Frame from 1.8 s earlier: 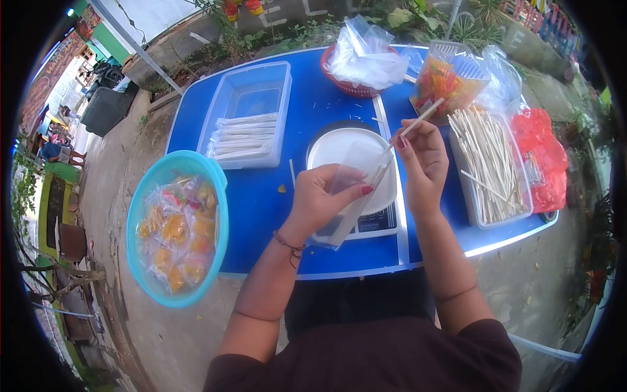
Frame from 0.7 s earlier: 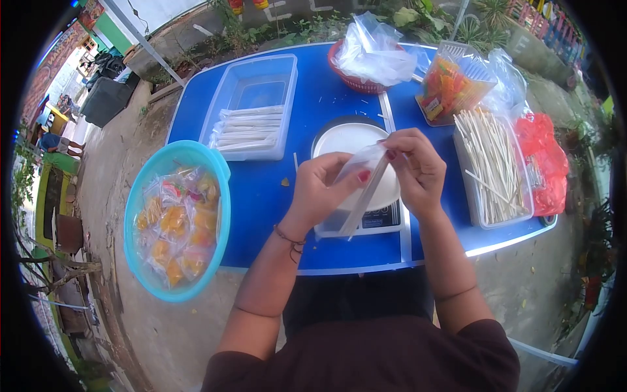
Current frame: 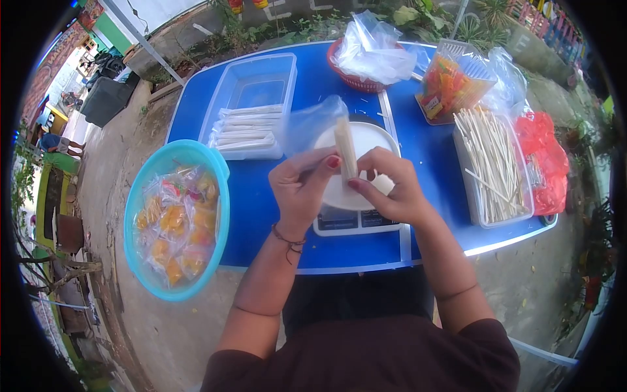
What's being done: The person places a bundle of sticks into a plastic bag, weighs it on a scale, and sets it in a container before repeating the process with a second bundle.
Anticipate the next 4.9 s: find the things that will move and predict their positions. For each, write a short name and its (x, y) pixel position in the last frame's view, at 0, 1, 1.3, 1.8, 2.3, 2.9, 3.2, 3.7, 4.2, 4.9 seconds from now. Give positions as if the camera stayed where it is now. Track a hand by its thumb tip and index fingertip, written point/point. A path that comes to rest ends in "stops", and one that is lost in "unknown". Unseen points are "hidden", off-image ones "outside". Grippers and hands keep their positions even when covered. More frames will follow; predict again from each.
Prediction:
small clear plastic bag: (328, 137) (347, 137) (353, 134) (377, 139) (385, 131) (386, 131) (391, 123) (321, 148) (320, 164) (320, 146)
bundle of pale sticks: (346, 155) (356, 154) (355, 151) (375, 157) (386, 149) (391, 145) (393, 141) (343, 145) (333, 155) (338, 139)
left hand: (335, 162)/(336, 148) (349, 163)/(347, 149) (345, 163)/(345, 148) (349, 163)/(346, 148) (351, 157)/(347, 146) (352, 160)/(348, 139) (351, 163)/(346, 149) (336, 149)/(341, 144) (279, 131)/(283, 123) (325, 144)/(326, 132)
right hand: (354, 186)/(356, 172) (369, 163)/(372, 153) (368, 161)/(373, 148) (368, 160)/(370, 146) (390, 140)/(386, 133) (402, 131)/(397, 127) (379, 143)/(374, 133) (354, 171)/(354, 166) (362, 176)/(354, 168) (366, 162)/(359, 146)

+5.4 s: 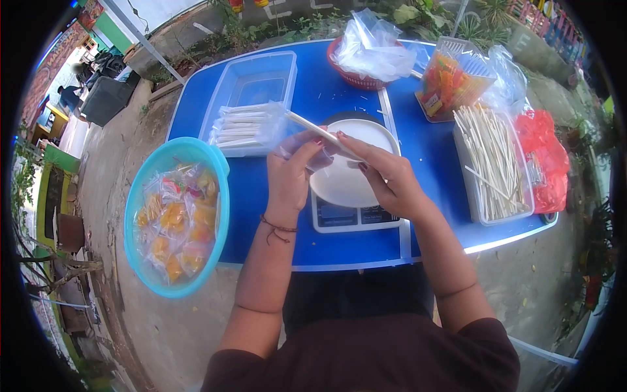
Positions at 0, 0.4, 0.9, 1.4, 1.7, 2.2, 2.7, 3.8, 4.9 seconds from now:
small clear plastic bag: (312, 140) (308, 140) (312, 143) (314, 138) (314, 151) (324, 132) (319, 124) (327, 132) (328, 132)
bundle of pale sticks: (325, 135) (323, 136) (324, 137) (326, 136) (327, 143) (335, 125) (327, 128) (332, 134) (331, 135)
left hand: (316, 141)/(322, 128) (300, 134)/(314, 126) (298, 127)/(303, 119) (308, 130)/(315, 120) (286, 124)/(293, 117) (276, 125)/(299, 117) (330, 141)/(334, 137) (338, 146)/(338, 143) (340, 147)/(325, 124)
right hand: (368, 166)/(343, 140) (369, 167)/(338, 141) (363, 163)/(354, 140) (365, 157)/(357, 138) (364, 162)/(349, 147) (371, 150)/(360, 138) (368, 155)/(355, 135) (364, 157)/(359, 143) (359, 158)/(363, 148)

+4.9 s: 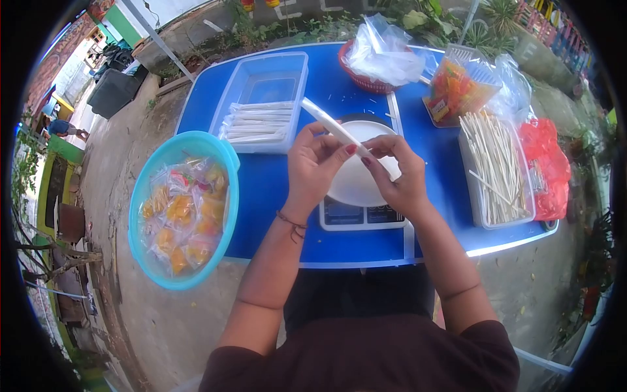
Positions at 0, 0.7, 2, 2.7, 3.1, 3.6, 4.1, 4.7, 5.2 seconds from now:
small clear plastic bag: (339, 131) (252, 62) (260, 104) (272, 115) hidden hidden hidden hidden hidden
bundle of pale sticks: (342, 134) (253, 63) (260, 104) (272, 115) hidden hidden hidden hidden hidden
clear rectangular tub of wrapped sticks: (263, 104) (263, 104) (263, 104) (280, 110) stops
left hand: (350, 147)/(336, 124) (279, 110)/(267, 102) (288, 115)/(276, 112) (315, 128)/(284, 120) (314, 129)/(288, 115) (384, 150)/(391, 127) (482, 207)/(490, 198) (488, 194)/(496, 179) (485, 194)/(491, 179)
right hand: (368, 158)/(372, 148) (281, 80)/(275, 75) (279, 101)/(268, 98) (294, 110)/(288, 107) (289, 94)/(279, 89) (410, 142)/(404, 132) (504, 197)/(505, 188) (513, 179)/(515, 175) (499, 178)/(505, 178)

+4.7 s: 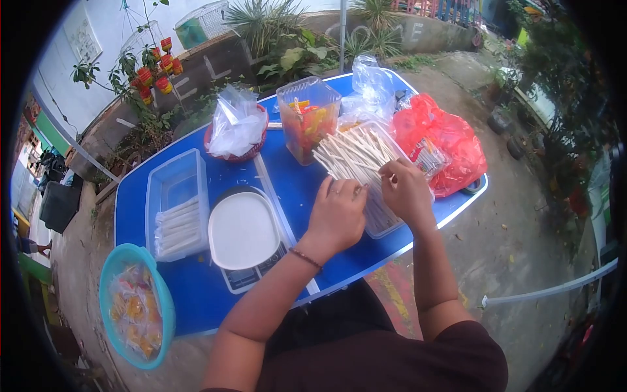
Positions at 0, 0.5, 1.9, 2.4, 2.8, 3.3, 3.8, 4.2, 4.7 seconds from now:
bundle of pale sticks: hidden hidden (368, 170) (367, 131) (375, 148) (325, 122) (183, 179) (204, 210) (216, 207)
left hand: (359, 208)/(365, 189) (356, 210)/(360, 192) (344, 193)/(357, 177) (360, 148)/(361, 141) (389, 155)/(395, 157) (335, 118)/(348, 141) (189, 180)/(210, 194) (200, 204)/(215, 208) (214, 207)/(229, 217)
right hand: (386, 179)/(387, 174) (371, 186)/(380, 181) (363, 172)/(375, 169) (373, 155)/(378, 155) (388, 186)/(391, 172) (369, 194)/(372, 182) (236, 232)/(235, 215) (237, 246)/(232, 228) (236, 239)/(234, 224)

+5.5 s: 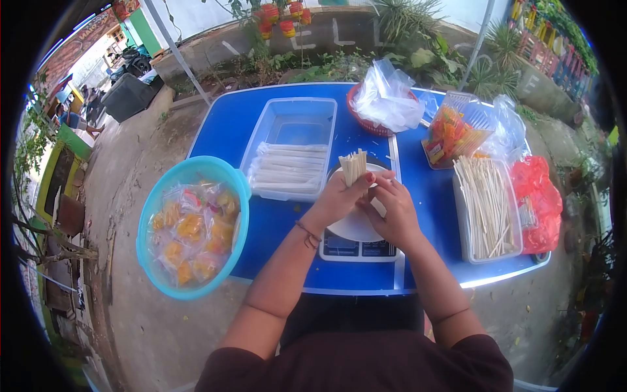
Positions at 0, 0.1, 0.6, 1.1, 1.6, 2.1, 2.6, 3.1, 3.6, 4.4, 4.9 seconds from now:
bundle of pale sticks: (355, 171) (354, 170) (343, 180) (353, 183) (353, 183) (353, 181) (356, 184) (359, 185) (353, 183) (346, 182) (344, 182)
left hand: (374, 173)/(384, 183) (372, 172)/(383, 182) (350, 166)/(365, 156) (364, 175)/(374, 160) (369, 177)/(376, 163) (370, 175)/(376, 163) (371, 180)/(378, 168) (374, 184)/(378, 170) (371, 177)/(375, 165) (369, 176)/(368, 162) (368, 177)/(367, 163)
right hand: (364, 204)/(367, 193) (361, 203)/(366, 189) (380, 193)/(386, 179) (371, 197)/(377, 195) (378, 194)/(381, 193) (376, 194)/(379, 193) (392, 185)/(394, 180) (392, 186)/(393, 184) (391, 185)/(395, 182) (377, 194)/(380, 187) (381, 190)/(382, 185)

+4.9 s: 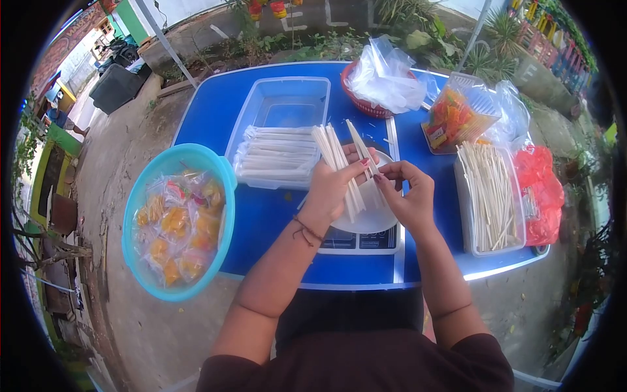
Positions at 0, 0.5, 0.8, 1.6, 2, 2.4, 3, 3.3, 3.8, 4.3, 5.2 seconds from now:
left hand: (367, 163)/(365, 147) (361, 158)/(356, 143) (363, 159)/(360, 145) (341, 152)/(346, 138) (350, 152)/(357, 136) (364, 159)/(372, 138) (364, 160)/(368, 138) (347, 149)/(344, 127) (364, 160)/(369, 138) stops
right hand: (381, 177)/(382, 172) (386, 177)/(390, 172) (381, 177)/(388, 177) (381, 180)/(388, 178) (377, 182)/(383, 184) (371, 186)/(376, 187) (376, 183)/(381, 184) (390, 172)/(395, 179) (369, 189)/(374, 192) (372, 188)/(381, 192) (377, 183)/(384, 188)

